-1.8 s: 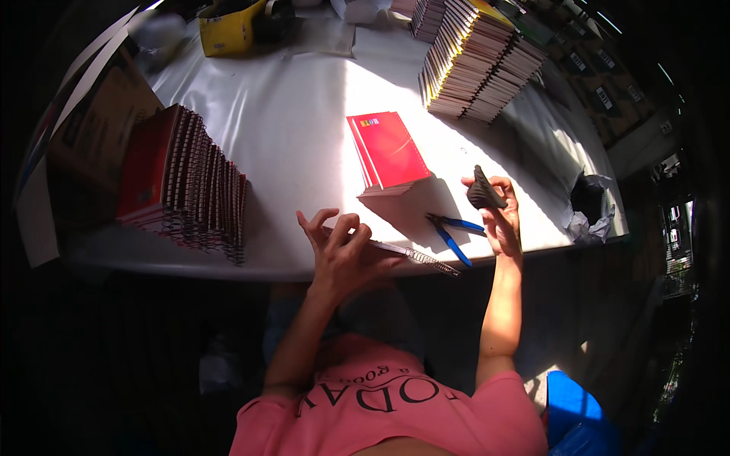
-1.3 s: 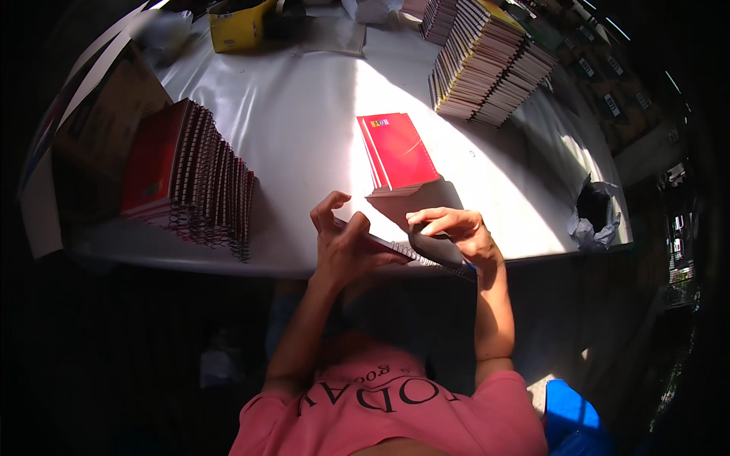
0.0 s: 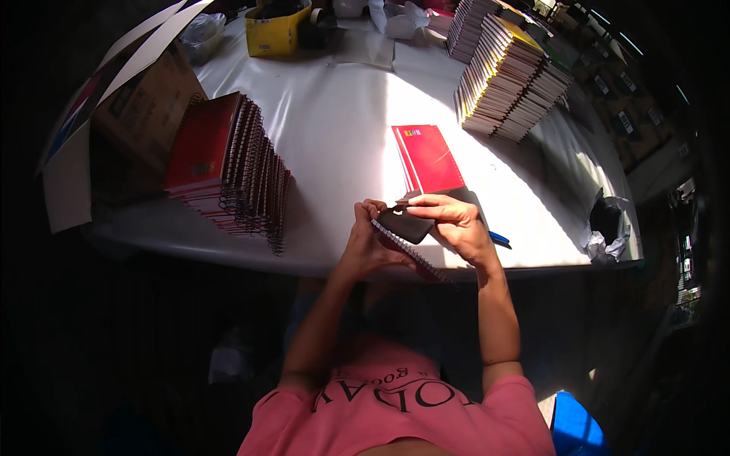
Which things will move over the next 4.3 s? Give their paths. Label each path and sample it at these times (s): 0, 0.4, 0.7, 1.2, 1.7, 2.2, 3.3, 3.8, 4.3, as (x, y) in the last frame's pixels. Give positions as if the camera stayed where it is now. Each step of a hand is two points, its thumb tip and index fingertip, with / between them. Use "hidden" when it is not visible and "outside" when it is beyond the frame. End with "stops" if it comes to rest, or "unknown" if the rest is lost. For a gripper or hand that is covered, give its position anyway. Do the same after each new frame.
black rubber pad: (406, 223) (441, 157) stops
blue-handled pliers: (493, 236) (482, 244) (477, 250) (437, 273) (440, 275) (493, 237) stops
red notebook: (405, 251) (411, 236) (409, 223) (407, 221) (411, 222) (374, 224) (212, 136) (205, 137) (205, 137)
red notebook: (430, 158) (430, 158) (430, 158) (430, 158) (430, 158) (430, 158) (430, 158) (437, 149) (488, 114)
black spiral coil: (408, 249) (417, 227) (413, 217) (424, 218) (419, 214) (359, 195) (222, 136) (225, 132) hidden
left hand: (417, 260)/(377, 215) (391, 232)/(383, 224) (397, 237)/(386, 231) (403, 249)/(401, 238) (394, 243)/(385, 231) (298, 237)/(287, 211) (191, 174)/(181, 150) (306, 246)/(269, 198) (417, 206)/(406, 172)
right hand: (436, 223)/(413, 207) (480, 225)/(494, 198) (467, 261)/(472, 236) (422, 287)/(426, 256) (445, 275)/(436, 257) (425, 224)/(432, 179) (242, 112)/(241, 89) (443, 140)/(446, 145) (504, 116)/(508, 120)

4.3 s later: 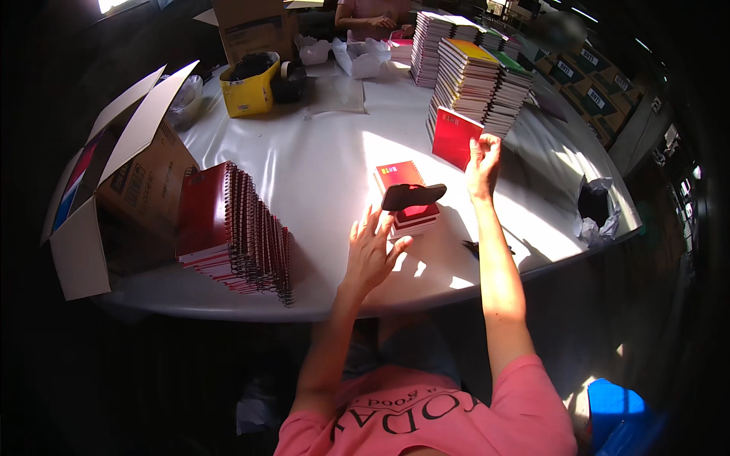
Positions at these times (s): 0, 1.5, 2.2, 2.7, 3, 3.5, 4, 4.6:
black rubber pad: (412, 196) (412, 196) (412, 196) (412, 196) (412, 196) (398, 190) (444, 292) (466, 283)
red notebook: (456, 139) (402, 287) (393, 279) (391, 277) (396, 283) (402, 289) stops
black spiral coil: hidden (512, 195) (440, 269) (441, 278) (448, 287) (456, 292) (445, 291) (432, 290)
left hand: (407, 240)/(391, 210) (416, 289)/(393, 266) (421, 279)/(398, 265) (423, 276)/(397, 266) (427, 286)/(399, 263) (421, 291)/(395, 270) (417, 294)/(395, 278) (410, 292)/(392, 278)
right hand: (471, 137)/(476, 140) (511, 212)/(506, 183) (447, 271)/(433, 262) (450, 271)/(424, 270) (441, 288)/(431, 256) (439, 222)/(426, 202) (455, 278)/(448, 274) (451, 274)/(437, 267)

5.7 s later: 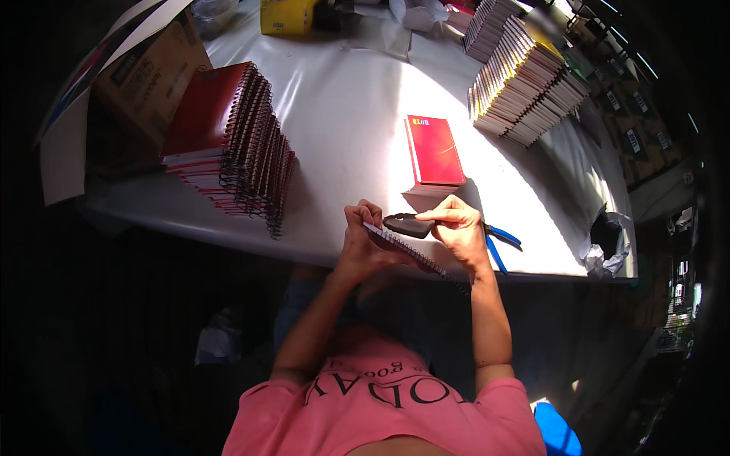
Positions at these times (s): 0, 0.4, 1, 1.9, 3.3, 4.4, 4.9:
black rubber pad: (409, 225) (387, 224) (485, 184) stops
blue-handled pliers: (495, 239) (495, 239) (488, 239) (423, 264) (483, 239) stops
red notebook: (400, 252) (407, 252) (407, 225) (396, 218) (208, 109) (220, 92) (220, 92)
black spiral coil: (407, 249) (419, 255) (418, 217) (400, 208) (192, 102) hidden hidden
left hand: (414, 256)/(367, 218) (414, 253)/(379, 216) (386, 226)/(357, 186) (377, 228)/(342, 200) (195, 155)/(172, 131) (431, 199)/(431, 160) (407, 197)/(415, 157)
right hand: (432, 236)/(415, 223) (417, 231)/(398, 216) (472, 252)/(489, 227) (421, 265)/(413, 248) (240, 72)/(244, 60) (509, 208)/(518, 195) (609, 250)/(616, 271)

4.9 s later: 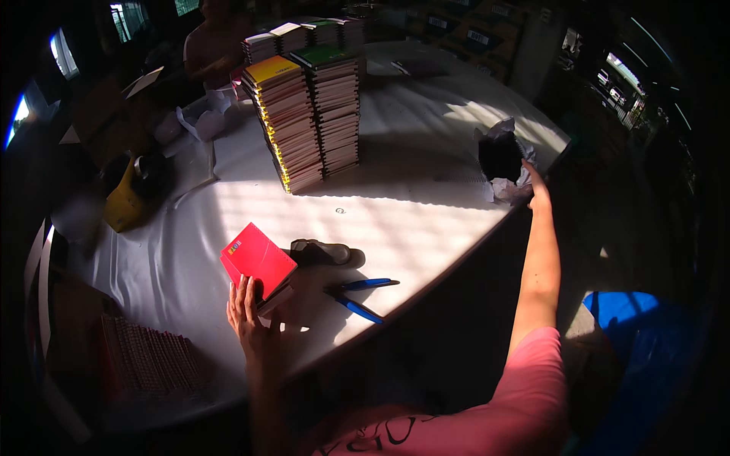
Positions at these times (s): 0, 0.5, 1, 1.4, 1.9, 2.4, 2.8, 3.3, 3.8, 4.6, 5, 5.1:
red notebook: (259, 259) (259, 259) (259, 259) (259, 259) (259, 259) (259, 259) (259, 259) (259, 259) (259, 259) (277, 231) (275, 336) (281, 340)
paper-wrapped bundle of black coils: (504, 161) (458, 165) (452, 171) (430, 173) (444, 159) (447, 169) (434, 173) stops
black spiral coil: hidden hidden hidden hidden hidden hidden hidden hidden (415, 206) (289, 209) (277, 324) (279, 327)
right hand: (515, 161)/(539, 166) (480, 192)/(481, 167) (477, 194)/(476, 177) (447, 205)/(461, 171) (450, 179)/(451, 174) (460, 198)/(480, 174) (457, 199)/(460, 188) (385, 238)/(398, 208) (398, 194)/(398, 192) (276, 234)/(291, 220) (279, 336)/(277, 320) (282, 346)/(272, 322)

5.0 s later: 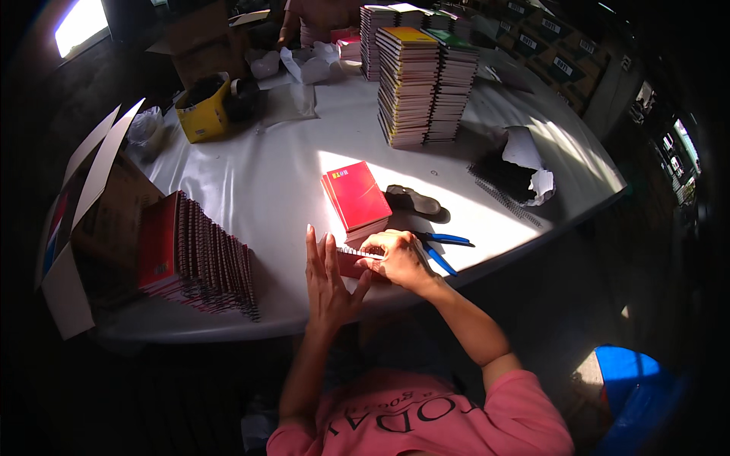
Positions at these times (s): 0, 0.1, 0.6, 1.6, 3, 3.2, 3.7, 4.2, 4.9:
black rubber pad: (413, 202) (413, 202) (413, 202) (413, 202) (413, 202) (413, 190) (395, 268) (415, 258) (365, 292)
red notebook: (357, 261) (361, 266) (377, 271) (367, 272) (369, 277) (371, 280) (371, 283) (368, 272) (356, 274)
black spiral coil: (360, 251) (365, 253) (448, 259) (418, 273) (424, 288) (435, 282) (450, 296) (415, 271) (409, 288)
left hand: (370, 270)/(337, 233) (369, 273)/(339, 241) (399, 269)/(365, 253) (399, 278)/(372, 248) (391, 283)/(366, 266) (394, 285)/(367, 268) (387, 290)/(361, 276) (390, 276)/(353, 254) (392, 285)/(340, 260)
right hand: (359, 263)/(362, 248) (362, 272)/(359, 246) (431, 254)/(420, 239) (409, 277)/(403, 255) (424, 223)/(417, 204) (435, 202)/(434, 192) (428, 269)/(408, 266) (416, 262)/(399, 253) (392, 267)/(374, 261)

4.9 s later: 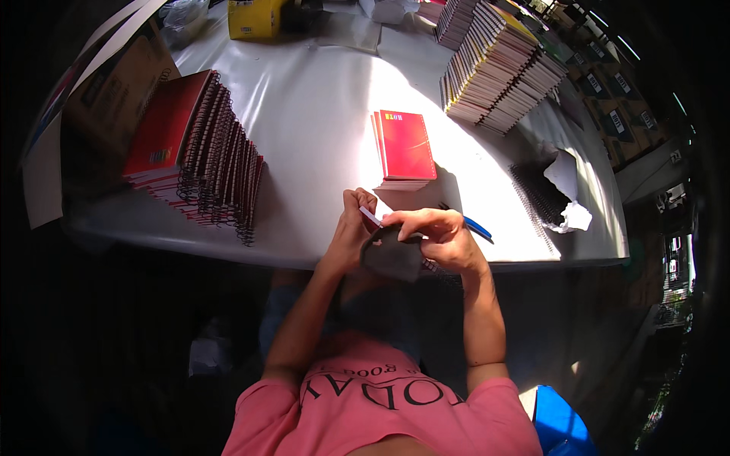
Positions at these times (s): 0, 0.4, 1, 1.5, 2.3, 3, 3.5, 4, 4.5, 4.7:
black rubber pad: (394, 253) (408, 194) (485, 188) stops
blue-handled pliers: (470, 225) (470, 225) (467, 230) (415, 250) (426, 255) hidden hidden (454, 229) stops
red notebook: (376, 228) (400, 239) (392, 232) (383, 215) (377, 215) (336, 135) (154, 79) (160, 125) stops
red notebook: (406, 145) (406, 145) (406, 145) (406, 145) (406, 145) (406, 145) (415, 141) (420, 139) (363, 197) (370, 215)
black spiral coil: (427, 263) (411, 240) (408, 220) (392, 200) (386, 198) (315, 82) (252, 94) (183, 116) (185, 124) (185, 124)
left hand: (408, 253)/(363, 207) (403, 237)/(370, 203) (375, 220)/(345, 186) (367, 221)/(298, 186) (355, 214)/(294, 180) (178, 295)/(97, 265) (170, 176)/(130, 152) (156, 171)/(143, 148) (405, 260)/(394, 216) (393, 225)/(379, 196)
right hand: (419, 236)/(405, 222) (438, 204)/(427, 190) (467, 242)/(480, 219) (399, 273)/(401, 235) (418, 264)/(420, 230) (388, 107)/(391, 68) (143, 107)/(106, 105) (406, 124)/(418, 104) (399, 207)/(400, 187) (445, 209)/(453, 181)

